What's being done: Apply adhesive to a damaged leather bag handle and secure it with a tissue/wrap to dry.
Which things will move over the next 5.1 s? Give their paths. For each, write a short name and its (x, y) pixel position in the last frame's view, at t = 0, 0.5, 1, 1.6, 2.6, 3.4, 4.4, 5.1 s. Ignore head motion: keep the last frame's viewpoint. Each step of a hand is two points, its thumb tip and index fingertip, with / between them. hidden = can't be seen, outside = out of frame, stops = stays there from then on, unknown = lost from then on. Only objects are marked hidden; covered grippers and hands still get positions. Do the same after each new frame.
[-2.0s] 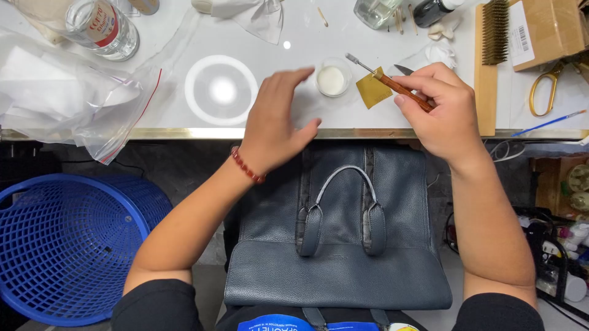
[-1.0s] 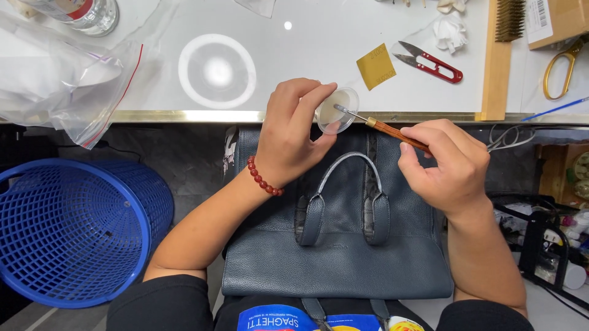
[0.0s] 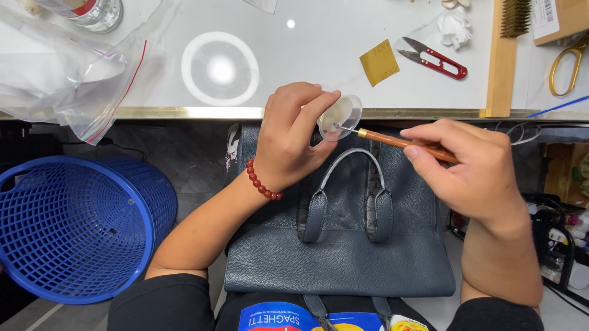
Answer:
small clear plastic cup of white glue: (339, 117) (338, 119) (339, 124) (340, 130) (340, 131) (338, 118) (338, 94) (332, 93)
wooden-handled glue applicator: (394, 142) (413, 132) (420, 139) (424, 144) (443, 155) (426, 116) (412, 93) (419, 90)
left hand: (335, 129)/(334, 93) (338, 132)/(330, 95) (339, 137)/(329, 101) (343, 136)/(332, 110) (337, 150)/(330, 102) (342, 138)/(329, 87) (337, 116)/(329, 72) (336, 112)/(322, 67)
right hand: (409, 147)/(409, 135) (437, 128)/(445, 115) (411, 133)/(416, 129) (418, 130)/(419, 147) (433, 154)/(458, 139) (438, 105)/(439, 110) (422, 85)/(425, 84) (436, 77)/(434, 86)

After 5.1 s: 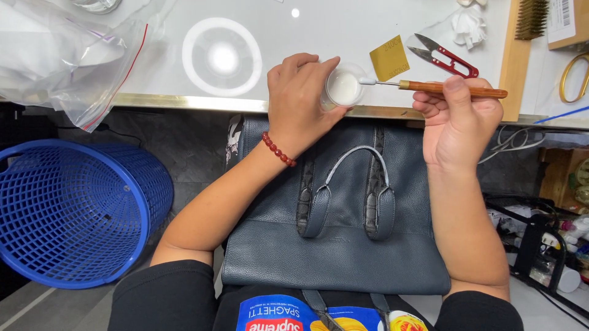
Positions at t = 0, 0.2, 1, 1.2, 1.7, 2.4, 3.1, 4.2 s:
wooden-handled glue applicator: (433, 88) (423, 90) (418, 87) (425, 88) (424, 90) (417, 85) (422, 89) (467, 176)
left hand: (346, 107)/(336, 59) (346, 106)/(337, 64) (344, 106)/(337, 64) (343, 106)/(336, 65) (344, 105)/(336, 66) (343, 106)/(337, 65) (345, 111)/(334, 55) (329, 214)/(333, 208)
right hand: (452, 76)/(449, 85) (436, 78)/(434, 85) (432, 78)/(431, 78) (449, 77)/(448, 80) (445, 79)/(444, 81) (430, 82)/(433, 82) (433, 91)/(446, 78) (484, 184)/(501, 178)

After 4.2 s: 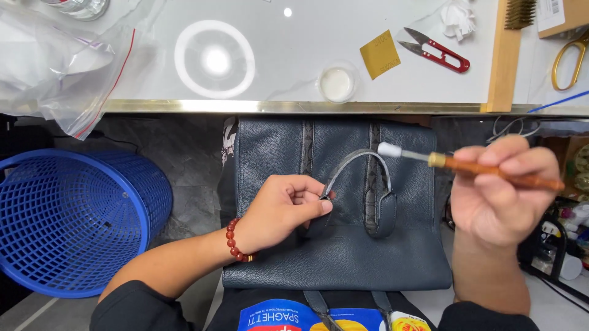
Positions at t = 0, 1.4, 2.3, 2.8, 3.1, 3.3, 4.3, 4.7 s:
wooden-handled glue applicator: (469, 167) (441, 148) (387, 214) (384, 212) (388, 207) (390, 205) (399, 201) (398, 205)
right hand: (487, 175)/(505, 169) (465, 166)/(447, 161) (403, 215)/(407, 206) (401, 212)/(404, 203) (404, 209)/(409, 201) (406, 207)/(412, 199) (418, 207)/(422, 196) (413, 210)/(420, 200)

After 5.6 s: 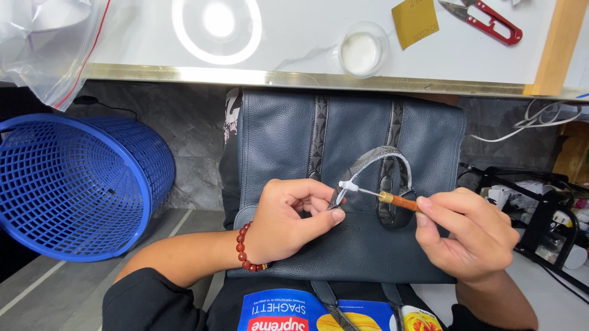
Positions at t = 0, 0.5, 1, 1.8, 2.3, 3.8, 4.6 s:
wooden-handled glue applicator: (401, 202) (395, 213) (407, 201) (402, 213) (431, 216) (413, 220) (410, 221)
right hand: (419, 204)/(427, 198) (413, 210)/(417, 206) (425, 204)/(433, 198) (421, 210)/(425, 206) (445, 217)/(455, 212) (432, 216)/(436, 212) (430, 218)/(434, 213)

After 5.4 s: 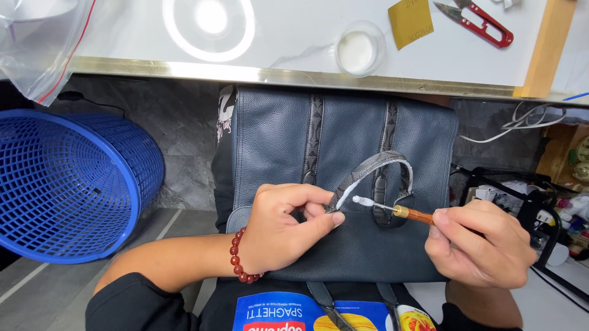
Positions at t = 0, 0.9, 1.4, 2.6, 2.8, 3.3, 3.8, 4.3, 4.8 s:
wooden-handled glue applicator: (416, 215) (405, 218) (415, 210) (407, 217) (417, 211) (423, 209) (419, 205) (414, 210) (422, 202)
right hand: (436, 215)/(443, 210) (426, 216)/(429, 213) (434, 211)/(440, 208) (428, 217)/(432, 210) (436, 214)/(441, 207) (441, 214)/(448, 205) (437, 210)/(444, 203) (433, 212)/(439, 206) (441, 210)/(448, 199)

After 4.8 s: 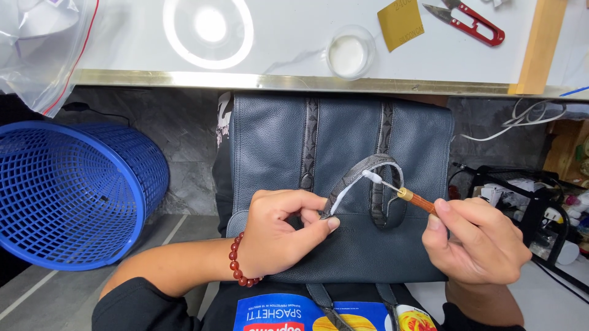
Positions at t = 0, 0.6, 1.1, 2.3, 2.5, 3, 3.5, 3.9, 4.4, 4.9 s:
wooden-handled glue applicator: (418, 201) (419, 200) (416, 204) (403, 207) (413, 203) (403, 213) (411, 214) (411, 205) (406, 210) (403, 213)
right hand: (437, 209)/(443, 198) (437, 210)/(444, 198) (434, 211)/(440, 201) (423, 214)/(428, 204) (431, 211)/(438, 200) (422, 219)/(427, 210) (428, 219)/(437, 213) (430, 212)/(438, 205) (426, 215)/(432, 208) (425, 219)/(432, 212)

